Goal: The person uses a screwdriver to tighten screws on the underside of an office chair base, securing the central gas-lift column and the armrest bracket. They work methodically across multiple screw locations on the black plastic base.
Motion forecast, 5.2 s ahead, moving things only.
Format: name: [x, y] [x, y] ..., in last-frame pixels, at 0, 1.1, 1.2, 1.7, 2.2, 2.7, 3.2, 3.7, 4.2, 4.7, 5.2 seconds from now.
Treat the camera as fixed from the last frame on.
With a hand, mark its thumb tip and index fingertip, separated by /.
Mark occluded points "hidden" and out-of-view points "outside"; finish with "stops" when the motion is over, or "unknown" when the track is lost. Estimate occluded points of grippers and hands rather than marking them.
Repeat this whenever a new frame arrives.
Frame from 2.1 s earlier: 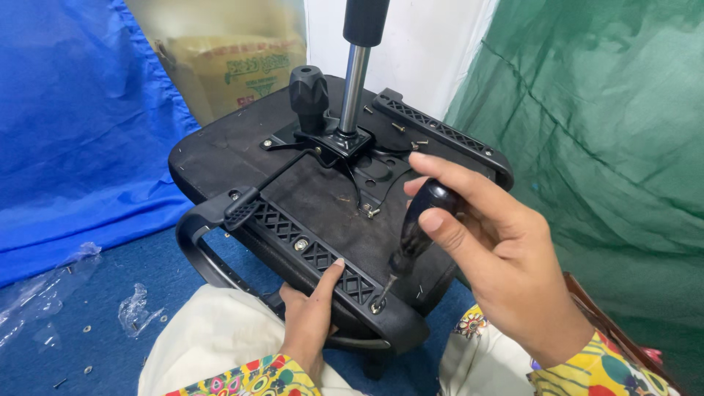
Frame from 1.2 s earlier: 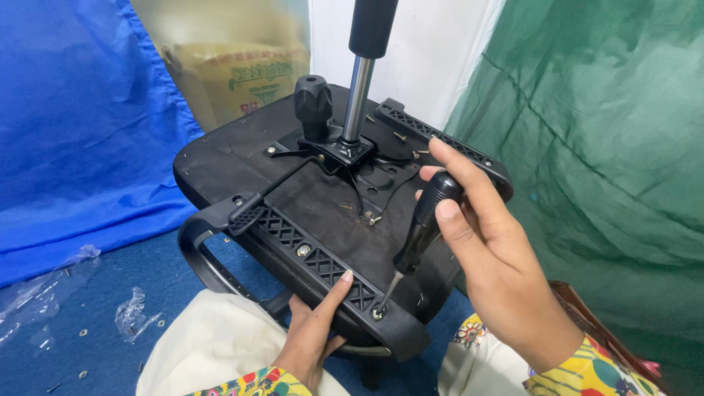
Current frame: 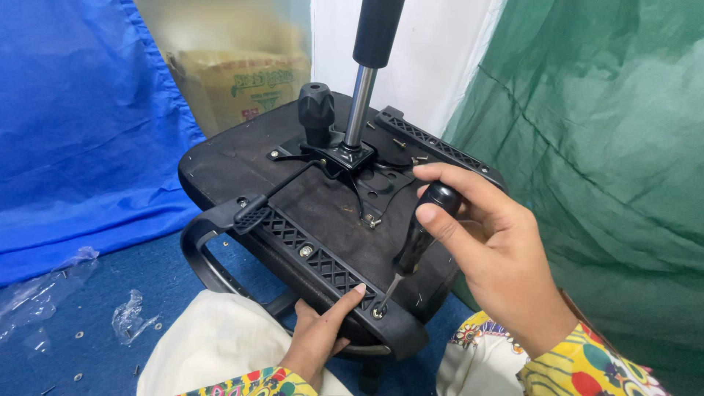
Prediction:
black-handled screwdriver: [416, 244] [417, 249] [418, 249] [424, 253] [422, 253] [423, 255] [421, 252] [426, 251] [423, 259] stops
right hand: [425, 213]/[422, 173] [429, 223]/[420, 186] [424, 219]/[417, 182] [428, 224]/[425, 189] [423, 223]/[425, 194] [436, 227]/[429, 188] [437, 219]/[431, 188] [433, 224]/[431, 190] [421, 234]/[423, 202] [414, 245]/[419, 210] [427, 235]/[420, 211]

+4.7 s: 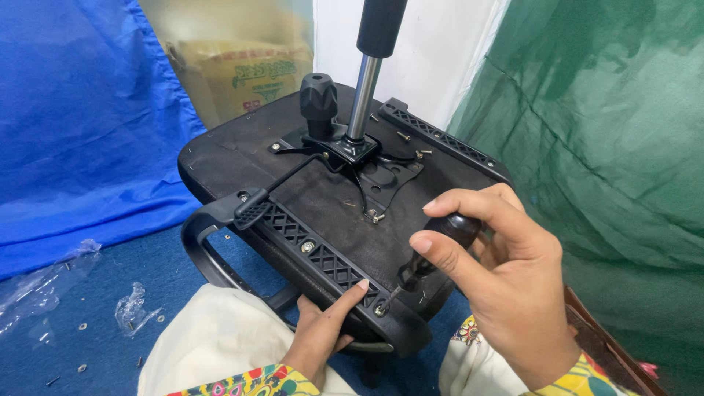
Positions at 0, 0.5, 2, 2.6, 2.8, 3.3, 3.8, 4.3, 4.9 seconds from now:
black-handled screwdriver: [425, 260] [426, 259] [425, 242] [424, 248] [428, 249] [432, 248] [426, 249] [424, 245] [429, 252]
right hand: [421, 241]/[427, 204] [435, 231]/[427, 206] [456, 221]/[443, 170] [435, 232]/[430, 184] [429, 215]/[433, 189] [441, 205]/[437, 182] [440, 218]/[433, 189] [442, 218]/[431, 195] [428, 221]/[425, 192]

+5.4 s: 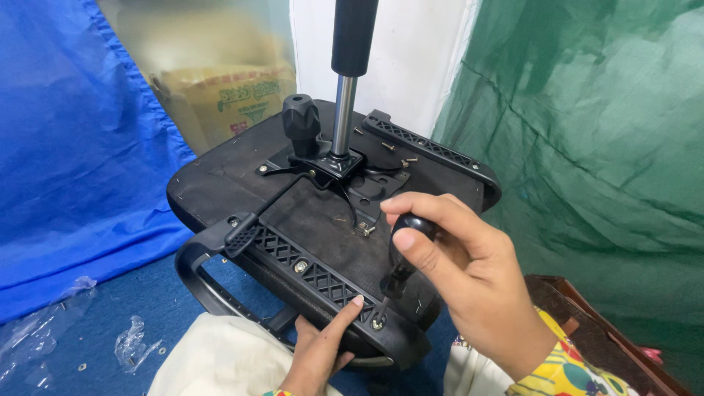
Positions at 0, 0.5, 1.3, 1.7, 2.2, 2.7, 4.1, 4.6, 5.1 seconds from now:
black-handled screwdriver: [401, 266] [404, 263] [395, 257] [391, 256] [393, 252] [393, 257] [385, 250] [387, 255] [395, 251]
silver armrest screw: [377, 323] [380, 318] [379, 318] [376, 322] [378, 321] [374, 323] [366, 326] stops
right hand: [401, 239]/[388, 207] [421, 232]/[397, 204] [388, 242]/[391, 191] [401, 228]/[386, 192] [406, 230]/[389, 191] [403, 233]/[383, 197] [405, 217]/[380, 191] [404, 212]/[382, 193] [405, 217]/[394, 183]

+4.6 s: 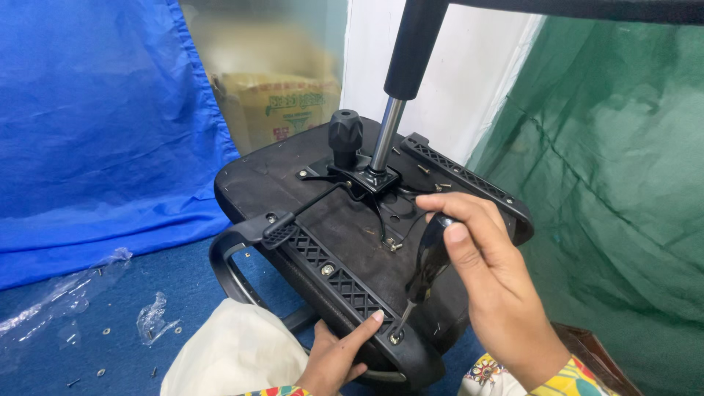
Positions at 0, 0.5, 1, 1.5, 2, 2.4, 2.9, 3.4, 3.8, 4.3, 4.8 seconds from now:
right hand: [448, 232]/[427, 211] [446, 236]/[439, 203] [447, 237]/[442, 205] [431, 244]/[432, 209] [444, 237]/[429, 186] [426, 251]/[416, 211] [421, 248]/[430, 215] [448, 243]/[431, 202] [418, 248]/[422, 215] [430, 250]/[418, 214] [449, 240]/[442, 198]

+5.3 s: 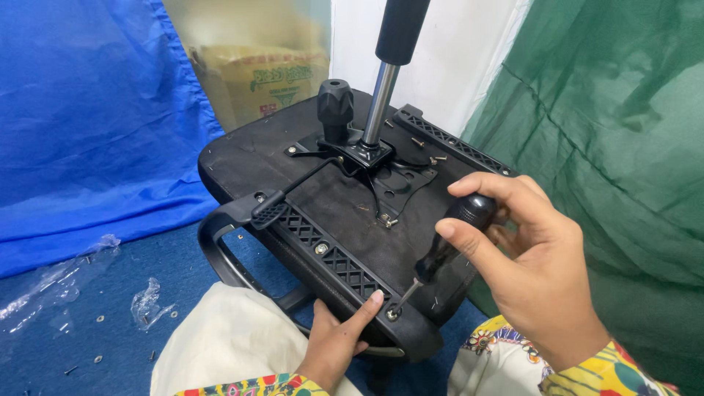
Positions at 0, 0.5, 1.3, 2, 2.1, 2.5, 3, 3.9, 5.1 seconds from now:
black-handled screwdriver: [441, 249] [449, 247] [458, 247] [440, 259] [437, 258] [422, 253] [422, 248] [425, 247] [427, 244]
right hand: [446, 233]/[452, 193] [480, 208]/[454, 180] [482, 190]/[472, 170] [471, 237]/[451, 202] [473, 236]/[444, 191] [426, 235]/[427, 196] [437, 228]/[423, 183] [439, 229]/[430, 184] [422, 250]/[427, 192]

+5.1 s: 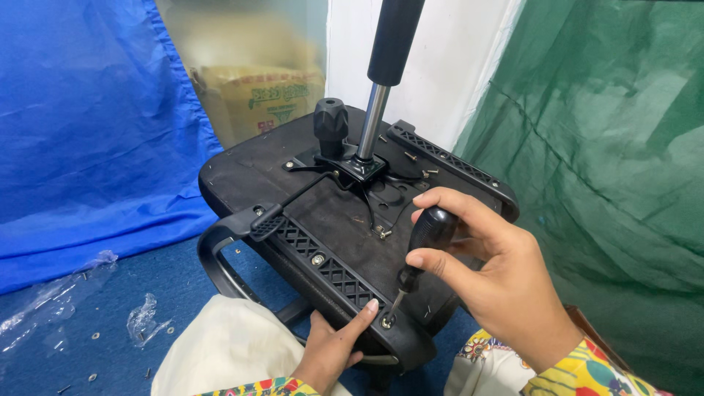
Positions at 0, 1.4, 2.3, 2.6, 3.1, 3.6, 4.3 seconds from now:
black-handled screwdriver: [419, 255] [453, 259] [445, 278] [421, 290] [425, 288] [424, 299] [428, 294]
black office chair seat with armrests: [352, 223] [356, 228] [368, 227] [367, 222] [365, 218] [360, 216] [355, 224]
silver armrest screw: [387, 321] [251, 283] stops
left hand: [372, 302]/[338, 311] [330, 303]/[306, 305] [267, 284]/[243, 281] [246, 263]/[225, 258] [301, 263]/[260, 257] [335, 280]/[304, 328] [342, 292]/[314, 349]
right hand: [415, 261]/[419, 206] [486, 262]/[481, 271] [467, 282]/[458, 286] [431, 308]/[427, 305] [437, 302]/[433, 307] [426, 310]/[424, 315] [434, 305]/[432, 310]

